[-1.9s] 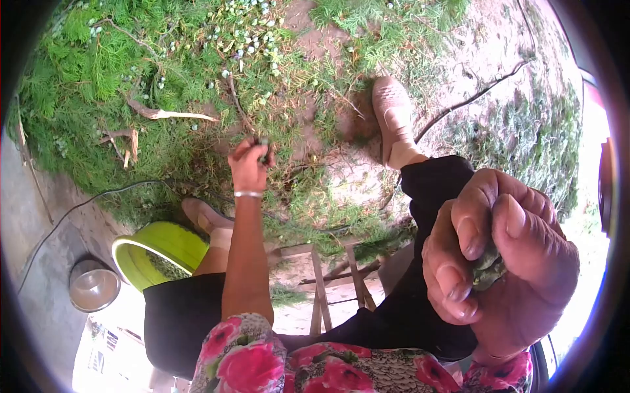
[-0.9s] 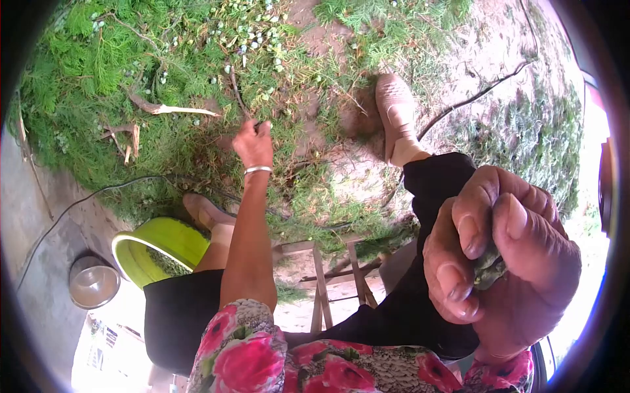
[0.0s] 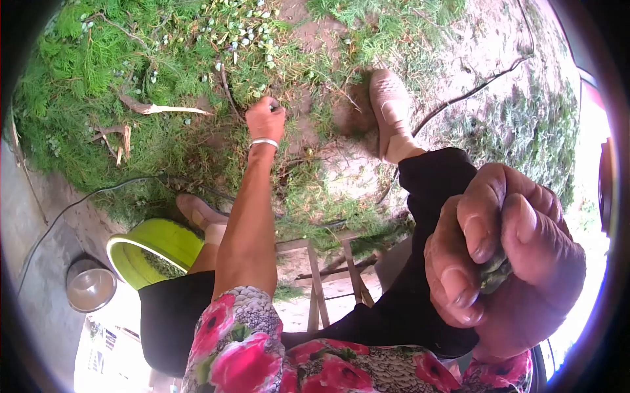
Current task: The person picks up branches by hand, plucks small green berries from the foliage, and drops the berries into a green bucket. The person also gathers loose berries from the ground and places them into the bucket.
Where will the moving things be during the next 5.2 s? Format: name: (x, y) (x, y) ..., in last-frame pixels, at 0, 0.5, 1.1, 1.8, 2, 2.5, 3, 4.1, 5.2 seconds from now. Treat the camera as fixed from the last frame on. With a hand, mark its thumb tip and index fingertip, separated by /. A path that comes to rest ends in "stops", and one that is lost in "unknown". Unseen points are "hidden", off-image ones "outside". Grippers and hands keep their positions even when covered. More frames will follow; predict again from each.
handful of green berries: (494, 272) (501, 271) (491, 269) (443, 375) (317, 364) outside outside outside hidden
small handful of green berries: (274, 106) (265, 100) (254, 93) (192, 167) outside outside outside outside hidden
left hand: (282, 110)/(279, 108) (311, 149)/(308, 143) (261, 91)/(255, 85) (180, 175)/(180, 148) outside/(144, 383) outside outside outside (153, 366)/(152, 354)
right hand: (545, 187)/(496, 246) (540, 186)/(499, 238) (527, 187)/(486, 239) (480, 352)/(407, 365) (319, 363)/(269, 355) outside outside outside unknown

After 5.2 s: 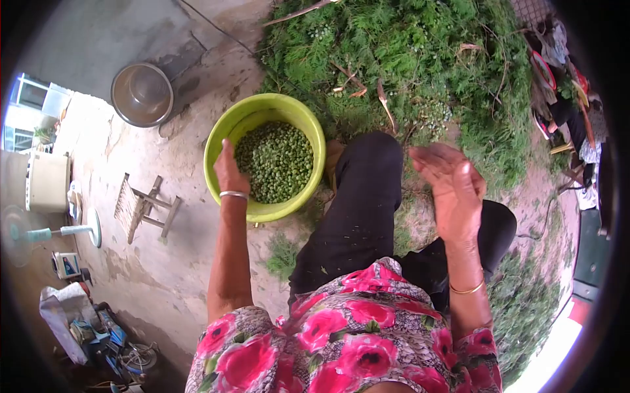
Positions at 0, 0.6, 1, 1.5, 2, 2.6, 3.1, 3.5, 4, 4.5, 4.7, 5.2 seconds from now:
small cypress sprig with berries: hidden hidden hidden hidden hidden hidden hidden hidden (468, 138) (474, 126) (479, 127) (476, 133)
left hand: (230, 145)/(232, 146) (426, 131)/(425, 130) (389, 189)/(389, 190) (367, 231)/(362, 235) (334, 238)/(332, 238) (341, 216)/(344, 219) (396, 195)/(395, 194) (405, 181)/(406, 182) (468, 138)/(468, 139) (471, 115)/(475, 121) (474, 117)/(478, 120) (475, 134)/(478, 135)
right hand: (466, 161)/(434, 146) (505, 160)/(497, 165) (505, 146)/(496, 148) (508, 156)/(496, 157) (503, 153)/(492, 157) (501, 153)/(490, 156) (503, 154)/(492, 155) (502, 147)/(493, 148) (472, 141)/(470, 144) (490, 134)/(486, 135) (487, 134)/(487, 134) (476, 142)/(480, 140)

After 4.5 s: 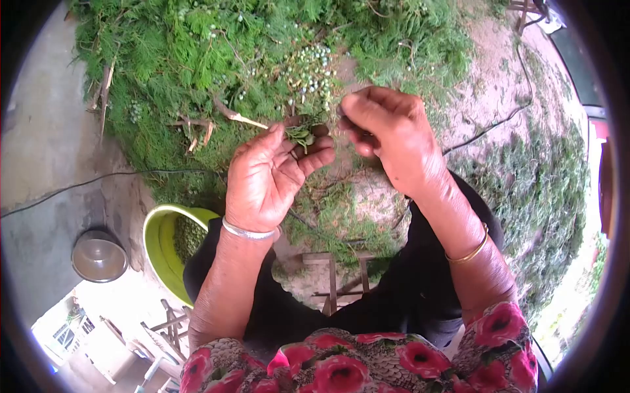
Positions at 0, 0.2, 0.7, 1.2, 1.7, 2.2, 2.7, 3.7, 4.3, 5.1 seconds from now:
small cypress sprig with berries: (300, 136) (310, 131) (318, 139) (312, 144) (305, 149) (326, 143) hidden hidden hidden hidden
bunch of cypress sprigs with berries: (308, 73) (308, 73) (308, 73) (308, 73) (308, 73) (308, 73) (308, 73) (308, 73) (321, 95) (332, 109)
left hand: (279, 124)/(301, 118) (283, 127)/(302, 114) (314, 148)/(326, 136) (317, 155)/(328, 152) (313, 158)/(316, 150) (299, 152)/(319, 143) (221, 162)/(226, 158) (317, 83)/(309, 61) (337, 99)/(338, 88) (349, 113)/(334, 92)
right hand: (346, 119)/(343, 121) (338, 130)/(341, 124) (329, 155)/(337, 144) (334, 172)/(336, 156) (333, 141)/(338, 146) (335, 148)/(326, 139) (303, 179)/(303, 154) (430, 127)/(428, 132) (429, 142)/(426, 147) (427, 141)/(424, 146)

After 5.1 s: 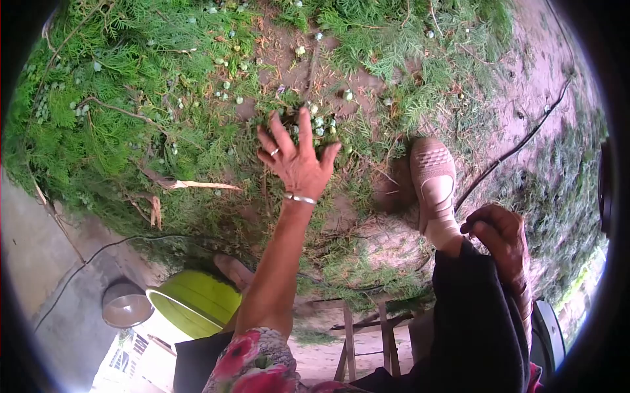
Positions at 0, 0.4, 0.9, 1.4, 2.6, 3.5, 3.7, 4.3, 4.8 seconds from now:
bunch of cypress sprigs with berries: (310, 131) (320, 136) (237, 201) outside outside outside outside outside outside
left hand: (338, 142)/(302, 112) (339, 150)/(327, 134) (188, 217)/(190, 195) unknown

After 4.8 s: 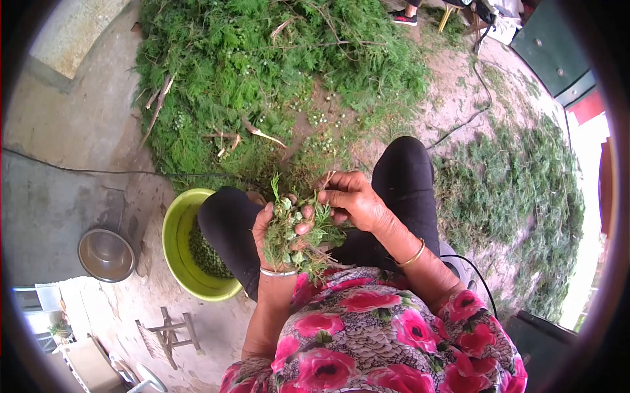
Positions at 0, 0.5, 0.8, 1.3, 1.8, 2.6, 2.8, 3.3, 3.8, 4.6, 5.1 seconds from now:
bunch of cypress sprigs with berries: (297, 232) (289, 232) (292, 232) (291, 234) (298, 232) (290, 225) (289, 227) (287, 223) (277, 223) (271, 226) (278, 231)
few green berries: hidden (344, 185) (356, 192) (358, 191) hidden hidden hidden (363, 201) (343, 217) (312, 240) hidden
left hand: (263, 205)/(290, 197) (257, 206)/(282, 198) (265, 202)/(291, 195) (264, 204)/(290, 196) (267, 205)/(298, 198) (260, 198)/(285, 189) (258, 201)/(283, 191) (254, 200)/(273, 193) (248, 202)/(270, 194) stops
right hand: (323, 192)/(321, 195) (349, 175)/(343, 173) (348, 177)/(346, 178) (352, 167)/(345, 174) (322, 202)/(318, 204) (322, 215)/(321, 218) (316, 219)/(315, 221) (357, 183)/(354, 191) (298, 235)/(307, 233) (297, 247)/(299, 237) (312, 236)/(307, 230)

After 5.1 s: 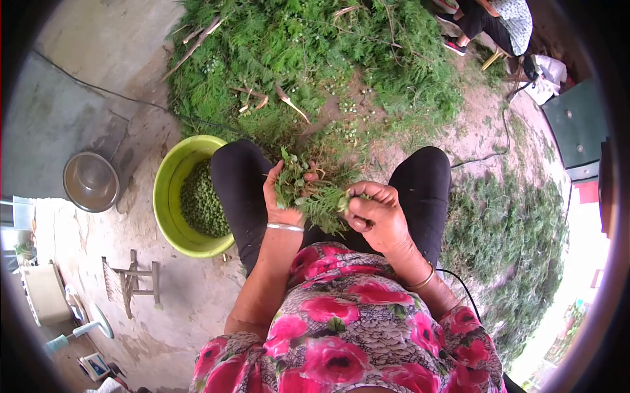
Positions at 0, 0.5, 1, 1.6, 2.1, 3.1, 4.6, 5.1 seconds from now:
bunch of cypress sprigs with berries: (309, 193) (331, 206) (323, 206) (306, 206) (300, 208) (316, 203) (316, 207) (311, 201)
left hand: (281, 161)/(304, 158) (326, 170)/(343, 175) (324, 179)/(334, 176) (297, 178)/(309, 172) (288, 181)/(306, 179) (309, 180)/(320, 176) (316, 183)/(321, 179) (300, 172)/(308, 172)
right hand: (350, 205)/(346, 198) (350, 173)/(347, 171) (371, 150)/(370, 149) (202, 86)/(230, 66) (320, 184)/(323, 182) (328, 162)/(325, 161) (313, 165)/(319, 162) (326, 178)/(334, 183)

